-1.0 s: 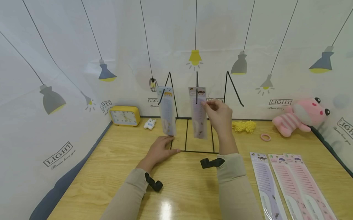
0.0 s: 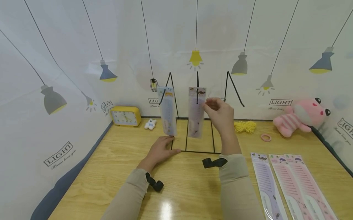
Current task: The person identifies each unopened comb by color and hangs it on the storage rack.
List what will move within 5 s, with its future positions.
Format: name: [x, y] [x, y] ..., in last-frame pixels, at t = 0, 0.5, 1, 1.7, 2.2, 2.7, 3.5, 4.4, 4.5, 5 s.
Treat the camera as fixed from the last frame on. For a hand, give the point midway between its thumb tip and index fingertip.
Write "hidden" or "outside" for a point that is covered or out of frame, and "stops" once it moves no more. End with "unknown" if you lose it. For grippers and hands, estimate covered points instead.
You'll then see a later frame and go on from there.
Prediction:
right hand: [203, 103] [206, 101] [211, 112] [258, 147] [257, 155] [254, 159] [254, 158] [255, 156] stops

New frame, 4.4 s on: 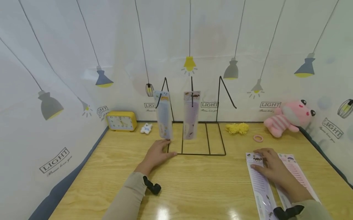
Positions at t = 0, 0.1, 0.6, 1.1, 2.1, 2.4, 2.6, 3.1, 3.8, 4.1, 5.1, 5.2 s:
packaged purple comb: [262, 188] [261, 188] [260, 192] [262, 192] [263, 191] [261, 185] [257, 179] [235, 158] [195, 127] stops
right hand: [249, 156] [249, 155] [248, 156] [250, 153] [254, 156] [256, 150] [255, 143] [236, 129] [202, 103] [201, 104] [196, 107] [196, 107]

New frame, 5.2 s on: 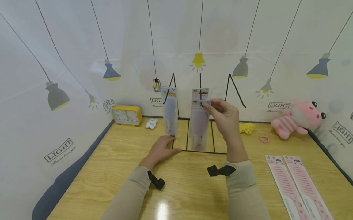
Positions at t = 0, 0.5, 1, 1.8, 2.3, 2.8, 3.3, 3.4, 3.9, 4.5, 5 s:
packaged purple comb: [200, 125] [197, 118] [199, 115] stops
right hand: [204, 105] [203, 99] [203, 95] [205, 96] [209, 105] [229, 127] [269, 151] [272, 154] [268, 158] [269, 157] [271, 154]

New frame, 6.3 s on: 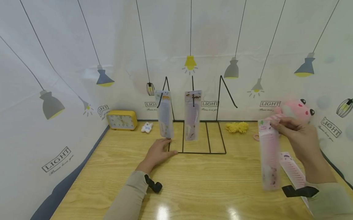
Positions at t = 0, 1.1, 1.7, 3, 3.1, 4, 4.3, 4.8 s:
packaged pink comb: [269, 155] [233, 137] [228, 131] [221, 115] [221, 114] stops
right hand: [269, 123] [238, 110] [237, 110] [230, 98] [229, 98] [235, 101] [245, 114] [280, 152]

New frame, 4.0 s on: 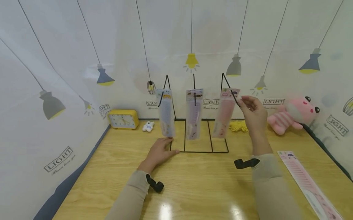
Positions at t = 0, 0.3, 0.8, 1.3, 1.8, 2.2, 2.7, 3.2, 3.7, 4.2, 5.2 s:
packaged pink comb: [306, 183] [306, 183] [306, 183] [305, 185] [306, 181] [308, 175] hidden hidden [261, 134] [244, 129] [239, 135]
right hand: [238, 100] [248, 113] [284, 151] [291, 158] [293, 155] [293, 145] [295, 133] [285, 122] [260, 110] [247, 110] [242, 117]

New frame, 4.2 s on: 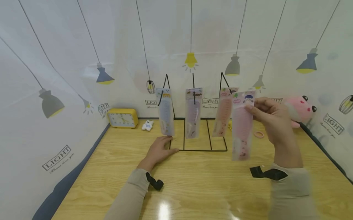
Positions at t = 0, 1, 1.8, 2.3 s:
packaged pink comb: [242, 125] [239, 131] [232, 123] [230, 118]
right hand: [246, 109] [240, 116] [233, 109] [232, 105]

